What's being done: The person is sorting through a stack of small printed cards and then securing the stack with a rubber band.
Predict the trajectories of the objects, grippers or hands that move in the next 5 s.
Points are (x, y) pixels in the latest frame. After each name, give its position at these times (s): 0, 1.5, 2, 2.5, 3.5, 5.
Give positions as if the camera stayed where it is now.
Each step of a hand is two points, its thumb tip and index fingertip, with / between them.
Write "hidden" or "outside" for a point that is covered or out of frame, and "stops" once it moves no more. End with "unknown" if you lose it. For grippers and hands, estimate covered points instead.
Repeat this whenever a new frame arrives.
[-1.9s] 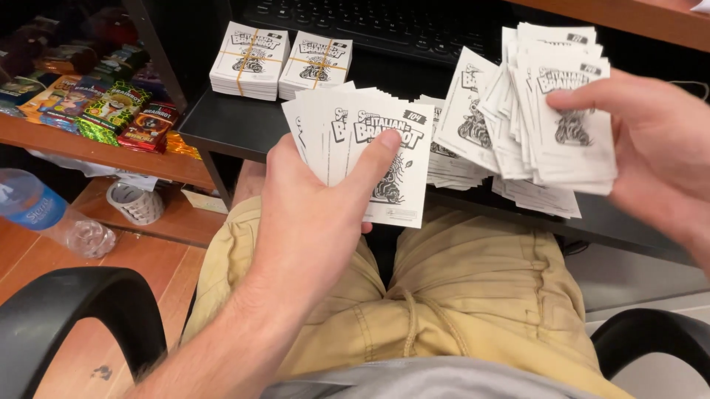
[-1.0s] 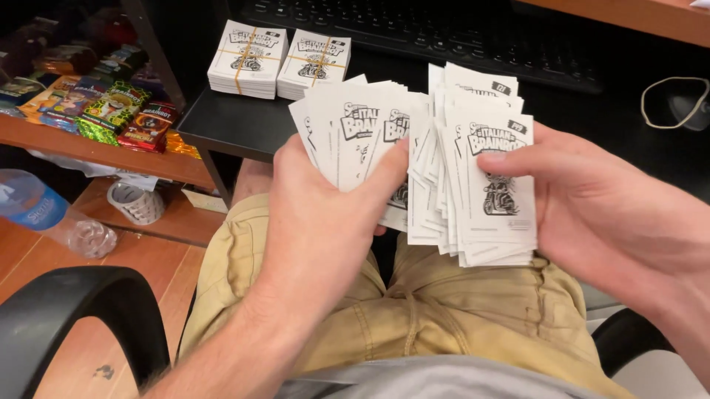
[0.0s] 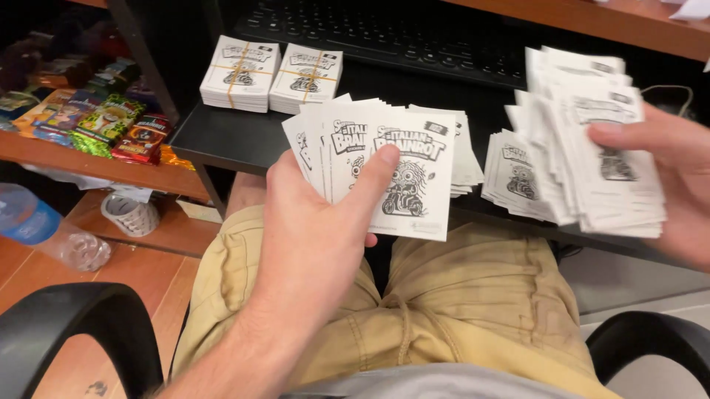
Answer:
first stack of white printed cards: (593, 150) (507, 125) (510, 155) (632, 147) (526, 304) (495, 292)
left hand: (390, 150)/(364, 158) (390, 142)/(364, 133) (381, 134)/(388, 145) (414, 172)/(451, 160) (574, 318)/(603, 349) (545, 274)/(555, 243)
right hand: (594, 137)/(554, 99) (502, 109)/(459, 79) (391, 62)/(340, 54) (621, 133)/(612, 120) (545, 343)/(484, 212) (627, 173)/(591, 130)

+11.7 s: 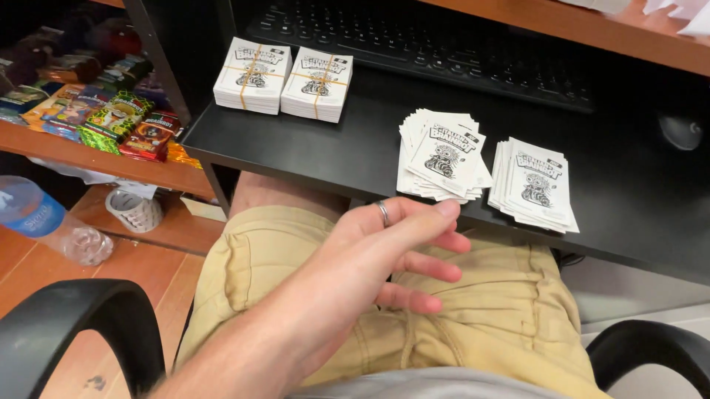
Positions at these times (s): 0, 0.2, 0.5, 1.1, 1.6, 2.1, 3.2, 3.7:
thick pile of white printed cards: (444, 156) (444, 156) (441, 152) (435, 235) (447, 156) (429, 153) stops
thin pile of white printed cards: (535, 185) (535, 185) (535, 185) (535, 185) (535, 185) (535, 185) (520, 213) (516, 184)
left hand: (455, 198)/(454, 234) (419, 189)/(436, 230) (379, 168)/(407, 208) (417, 167)/(486, 186) (423, 174)/(475, 203) (445, 210)/(465, 240) (534, 284)/(536, 286) (323, 124)/(320, 70)

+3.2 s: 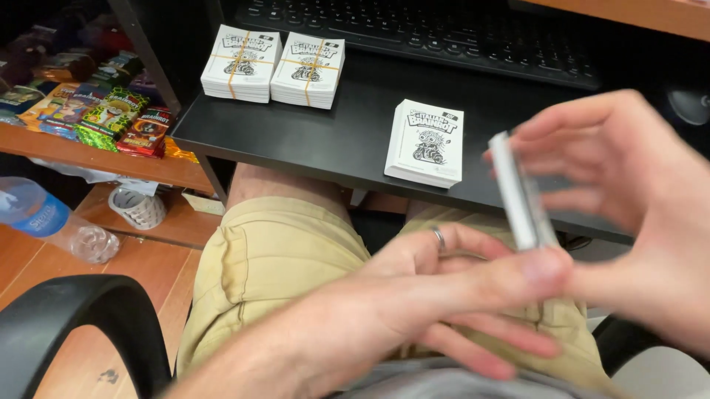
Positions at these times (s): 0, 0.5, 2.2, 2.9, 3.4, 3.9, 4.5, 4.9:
thin pile of white printed cards: (521, 197) (517, 169) (530, 155) stops
second stack of white printed cards: (308, 70) (309, 74) (267, 281) (381, 285) (531, 290) (366, 151) (374, 205) (391, 197)
orange rubber band: (312, 67) (311, 70) (305, 247) (466, 250) (547, 229) (575, 192) (607, 149) (607, 149)
left hand: (535, 270)/(539, 273) (317, 115)/(312, 59) outside unknown
right hand: (501, 268)/(522, 146) (487, 219)/(505, 170) (629, 321)/(595, 265) (707, 274)/(677, 272) (556, 231)/(564, 245) (569, 280)/(585, 302) (680, 139)/(669, 121) (621, 195)/(628, 141)

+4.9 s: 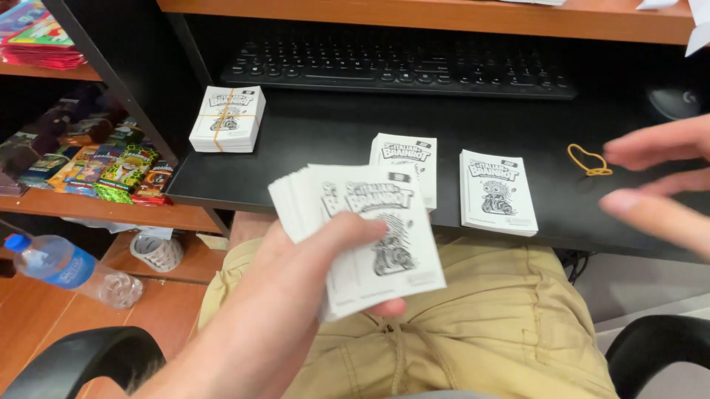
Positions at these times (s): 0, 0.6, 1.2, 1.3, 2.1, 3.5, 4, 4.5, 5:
second stack of white printed cards: (364, 235) (367, 225) (361, 212) (364, 214) (355, 223) (326, 204) (335, 208) (319, 207) (358, 204)
left hand: (380, 223)/(402, 196) (394, 222)/(408, 185) (394, 204)/(398, 187) (388, 204)/(396, 186) (398, 224)/(402, 188) (351, 199)/(356, 175) (369, 209)/(371, 186) (342, 201)/(343, 176) (388, 206)/(397, 180)
right hand: (616, 199)/(616, 145) (423, 191)/(394, 184) (435, 193)/(404, 177) (440, 193)/(411, 178) (442, 175)/(422, 163) (419, 172)/(394, 168) (427, 170)/(394, 167) (429, 156)/(426, 144) (447, 150)/(429, 150)

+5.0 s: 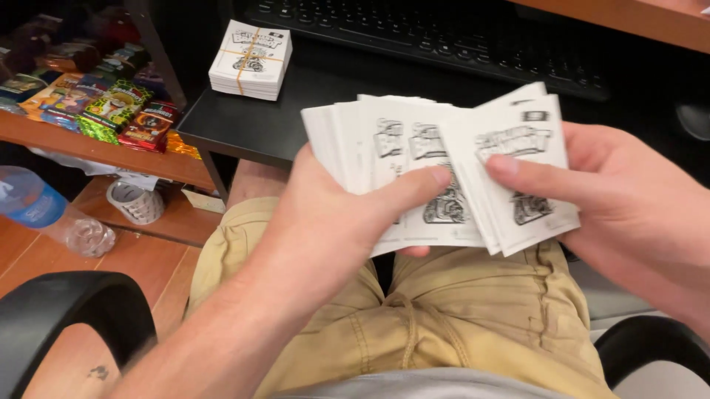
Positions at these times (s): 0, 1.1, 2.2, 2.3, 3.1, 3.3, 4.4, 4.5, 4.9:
second stack of white printed cards: (394, 170) (395, 164) (369, 153) (375, 151) (400, 161) (392, 166) (396, 167) (413, 172) (414, 173)
left hand: (442, 173)/(445, 150) (437, 168)/(437, 152) (393, 146)/(394, 127) (403, 149)/(400, 130) (435, 158)/(440, 143) (439, 165)/(439, 148) (450, 171)/(456, 152) (455, 177)/(452, 158) (447, 174)/(449, 156)
right hand: (501, 126)/(472, 127) (482, 94)/(433, 89) (475, 129)/(464, 108) (503, 96)/(476, 81) (521, 128)/(477, 131) (523, 124)/(482, 123) (580, 119)/(544, 110) (596, 125)/(559, 112) (575, 168)/(565, 144)

